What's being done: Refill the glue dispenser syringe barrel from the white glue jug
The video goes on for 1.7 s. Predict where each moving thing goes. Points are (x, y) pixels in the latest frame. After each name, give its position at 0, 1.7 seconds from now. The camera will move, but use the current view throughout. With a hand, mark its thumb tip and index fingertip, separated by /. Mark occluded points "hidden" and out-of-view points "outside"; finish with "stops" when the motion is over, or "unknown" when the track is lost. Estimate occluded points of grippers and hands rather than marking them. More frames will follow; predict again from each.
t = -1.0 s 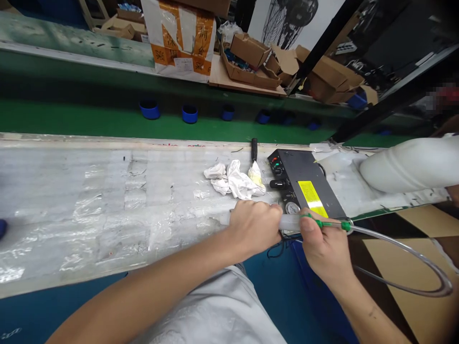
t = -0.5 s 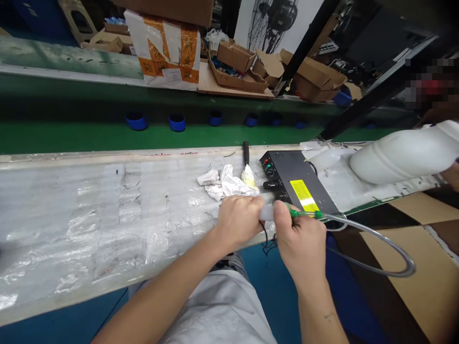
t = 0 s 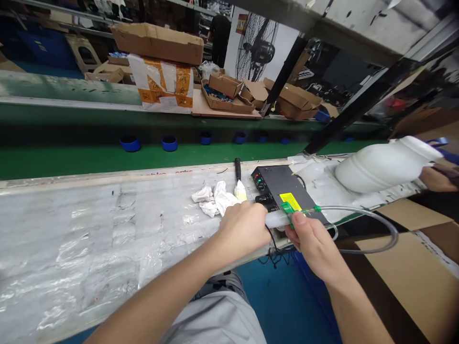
translucent syringe barrel with green cap and air hose: (275, 219) (313, 237)
left hand: (256, 230)/(260, 232) (265, 250)/(262, 244)

